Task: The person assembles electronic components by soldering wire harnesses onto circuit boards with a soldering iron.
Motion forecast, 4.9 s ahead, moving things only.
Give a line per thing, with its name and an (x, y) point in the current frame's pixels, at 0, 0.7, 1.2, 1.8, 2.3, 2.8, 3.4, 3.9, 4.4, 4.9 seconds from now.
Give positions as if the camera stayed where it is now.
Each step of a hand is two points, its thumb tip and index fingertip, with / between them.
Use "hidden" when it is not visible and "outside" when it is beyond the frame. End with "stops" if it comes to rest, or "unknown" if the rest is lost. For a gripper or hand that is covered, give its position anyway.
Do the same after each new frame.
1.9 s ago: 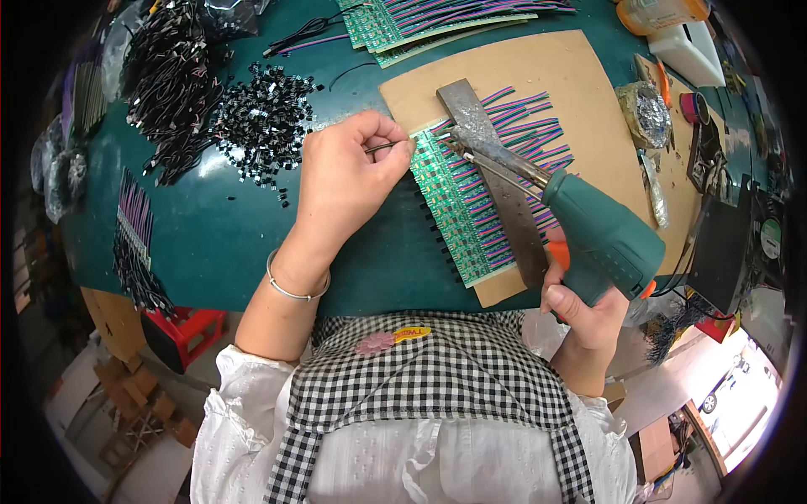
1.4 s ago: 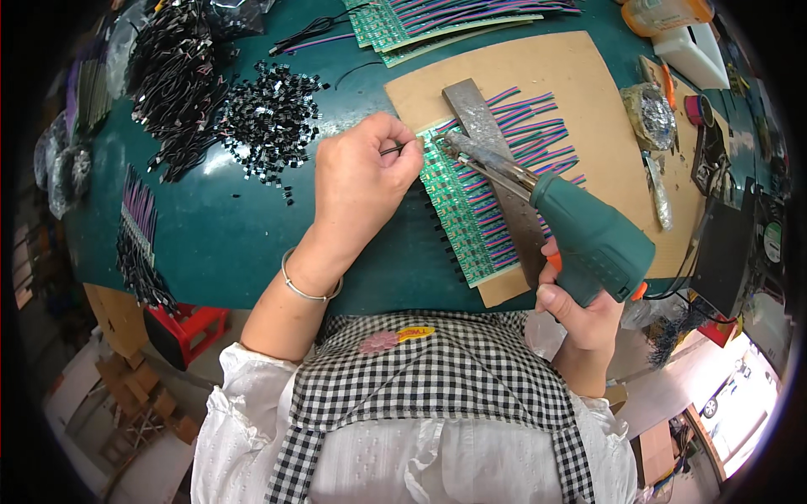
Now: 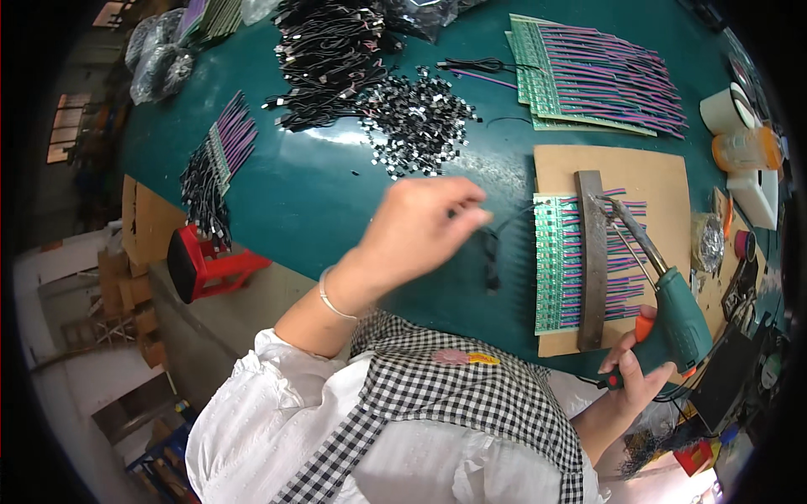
green soldering gun: (672, 315) (670, 315) (665, 318) (655, 314) (647, 289) (646, 289) (641, 283) (645, 294) (633, 324) (617, 314)
bundled black USB cable: hidden hidden hidden (488, 238) (527, 279) (538, 301) (527, 289) (508, 232) (517, 195) (514, 191)
bundled black USB cable: hidden (293, 101) (328, 155) (351, 214) stops
left hand: (482, 213)/(480, 197) (338, 104)/(335, 98) (333, 111)/(336, 110) (485, 224)/(488, 223) (549, 279)/(556, 276) (554, 308)/(558, 306) (549, 305)/(549, 300) (527, 238)/(523, 238) (533, 203)/(526, 202) (531, 203)/(525, 200)
right hand: (630, 350)/(651, 307) (622, 354)/(648, 310) (616, 353)/(644, 310) (605, 352)/(640, 304) (572, 322)/(616, 272) (578, 313)/(609, 278) (577, 308)/(586, 300) (574, 326)/(618, 279) (589, 358)/(616, 324) (583, 347)/(598, 326)

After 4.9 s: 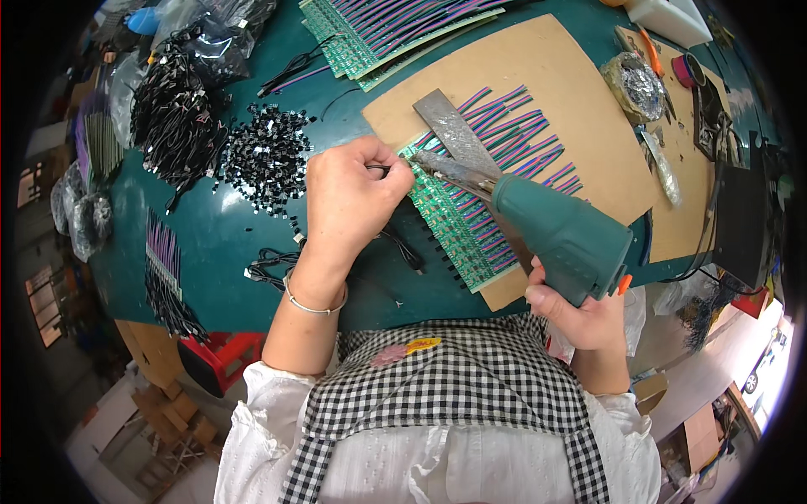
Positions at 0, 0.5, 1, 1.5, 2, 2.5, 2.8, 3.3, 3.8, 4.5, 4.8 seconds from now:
green soldering gun: (555, 233) (586, 227) (571, 241) (564, 241) (572, 238) (595, 229) (610, 230) (637, 231) (625, 238) (563, 213) (574, 211)
bundled black USB cable: (377, 168) (376, 167) (377, 166) (378, 167) (380, 168) (380, 166) (383, 167) (319, 206) (326, 192) stops
bundled black USB cable: hidden hidden hidden hidden hidden hidden hidden (335, 268) (345, 263) (414, 288) (388, 249)
right hand: (530, 289)/(539, 257) (551, 287)/(561, 254) (540, 302)/(563, 244) (537, 299)/(551, 249) (542, 296)/(552, 259) (555, 298)/(570, 242) (565, 301)/(586, 223) (592, 303)/(607, 223) (574, 313)/(595, 225) (485, 280)/(507, 209) (500, 270)/(525, 206)

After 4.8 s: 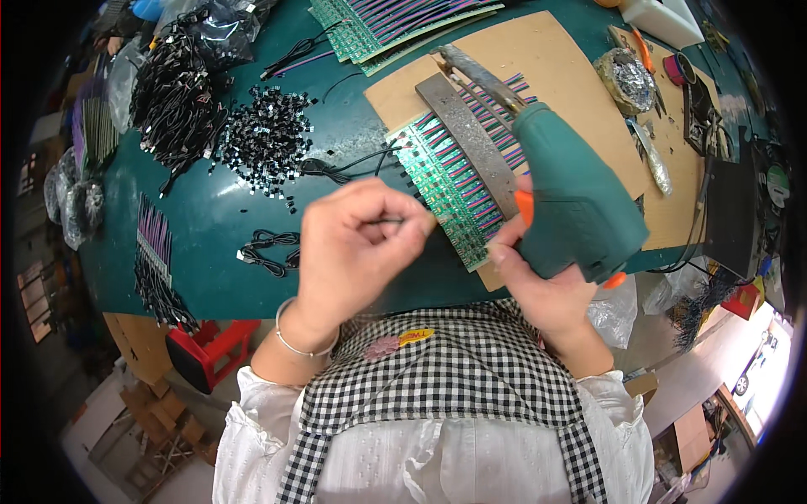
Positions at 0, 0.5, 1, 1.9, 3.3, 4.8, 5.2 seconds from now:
green soldering gun: (571, 189) (623, 229) (586, 230) (581, 228) (585, 230) (600, 222) (607, 218)
bundled black USB cable: (388, 222) (386, 148) (379, 144) (380, 150) (386, 155) stops
left hand: (424, 220)/(424, 216) (404, 151)/(400, 148) (398, 146)/(391, 146) (400, 153)/(394, 151) (404, 155)/(393, 152) (407, 158)/(397, 153) (405, 160)/(400, 153)
right hand: (498, 247)/(523, 183) (561, 290)/(589, 219) (543, 283)/(555, 272) (540, 283)/(553, 267) (546, 292)/(561, 230) (559, 282)/(567, 224) (561, 281)/(580, 211)

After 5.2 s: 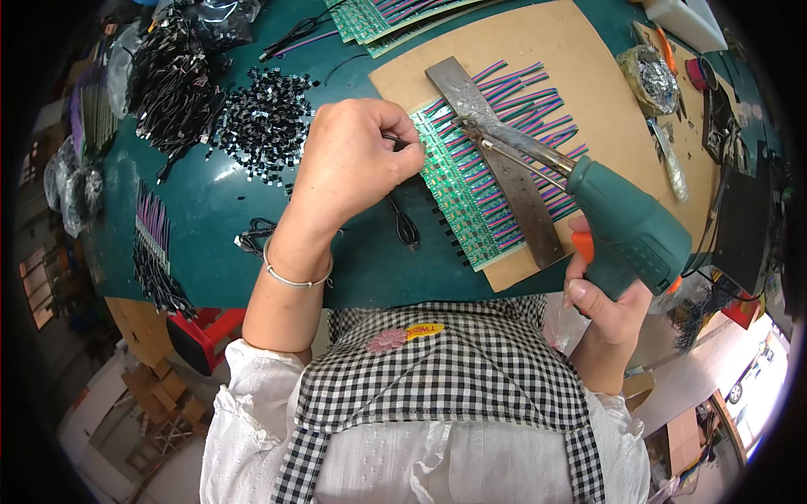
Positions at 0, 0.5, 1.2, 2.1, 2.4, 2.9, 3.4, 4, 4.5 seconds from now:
green soldering gun: (623, 223) (639, 225) (642, 225) (663, 237) (661, 224) (659, 233) (622, 236) (608, 241) (585, 190)
bundled black USB cable: (395, 139) (345, 218) stops
bundled black USB cable: hidden (306, 237) (289, 193) (478, 260) (478, 259) (393, 154) (397, 158) (402, 168) (432, 255)
left hand: (411, 148)/(405, 141) (328, 127)/(361, 123) (311, 191)/(313, 127) (519, 264)/(519, 252) (511, 259)/(511, 249) (415, 155)/(404, 154) (418, 150)/(406, 153) (423, 160)/(414, 164) (480, 269)/(475, 268)
right hand: (570, 287)/(595, 213) (585, 287)/(606, 215) (589, 287)/(609, 213) (528, 252)/(595, 193) (540, 241)/(604, 190) (591, 281)/(617, 215) (563, 293)/(587, 227) (552, 295)/(575, 236) (509, 270)/(532, 188)

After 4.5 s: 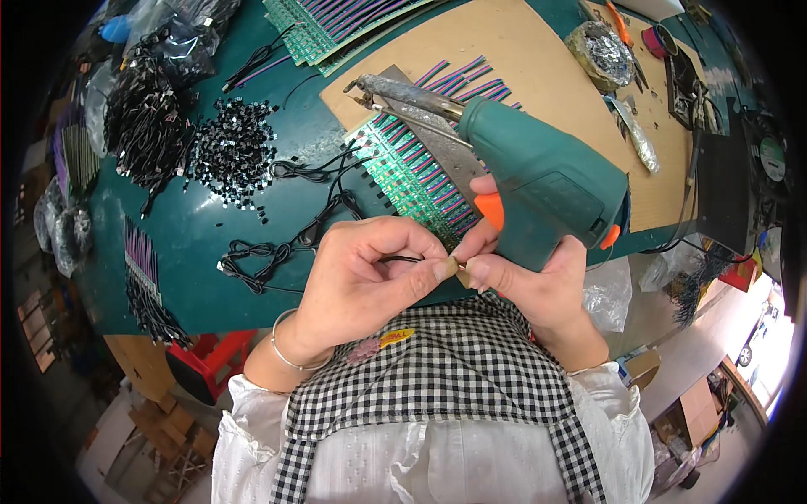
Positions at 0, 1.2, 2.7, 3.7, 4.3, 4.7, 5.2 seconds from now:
green soldering gun: (536, 174) (563, 229) (568, 235) (586, 226) (602, 227) (607, 215) (599, 221)
bundled black USB cable: (398, 260) (354, 172) (349, 173) (352, 169) (314, 187) (287, 208) (287, 208)
left hand: (441, 267)/(436, 267) (371, 168)/(367, 168) (375, 169)/(365, 173) (378, 170)/(368, 172) (345, 178)/(344, 166) (258, 239)/(255, 228) (277, 254)/(264, 245)
right hand: (467, 264)/(483, 181) (521, 288)/(530, 268) (527, 295)/(537, 269) (536, 289)/(543, 240) (550, 295)/(569, 217) (558, 285)/(576, 209) (544, 294)/(566, 212)

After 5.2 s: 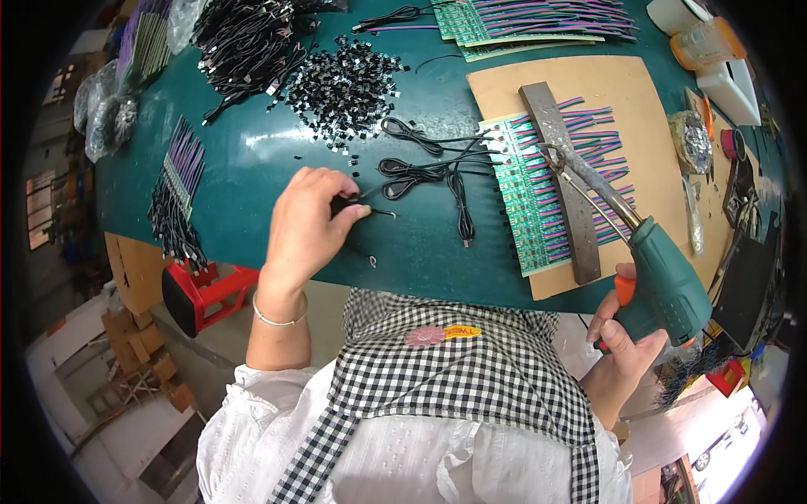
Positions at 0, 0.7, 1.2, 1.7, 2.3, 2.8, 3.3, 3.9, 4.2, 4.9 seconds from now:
green soldering gun: (661, 275) (644, 228) (640, 224) (631, 239) (627, 282) (620, 281) (643, 277) (643, 276) (642, 283) (627, 290)
bundled black USB cable: (343, 204) (475, 252) (507, 261) (478, 220) (479, 167) (481, 167) stops
left hand: (357, 206)/(349, 191) (495, 256)/(493, 252) (542, 268)/(539, 267) (507, 217)/(498, 222) (493, 164)/(483, 168) (493, 163)/(484, 169) (492, 166)/(485, 170) (493, 168)/(487, 171) (492, 168)/(485, 170) (498, 173)/(484, 172)
right hand: (608, 319)/(633, 260) (564, 274)/(602, 206) (564, 268)/(600, 208) (559, 284)/(592, 226) (584, 320)/(593, 312) (580, 316)/(590, 305) (596, 315)/(610, 277) (596, 315)/(610, 276) (595, 323)/(612, 278) (586, 324)/(595, 317)

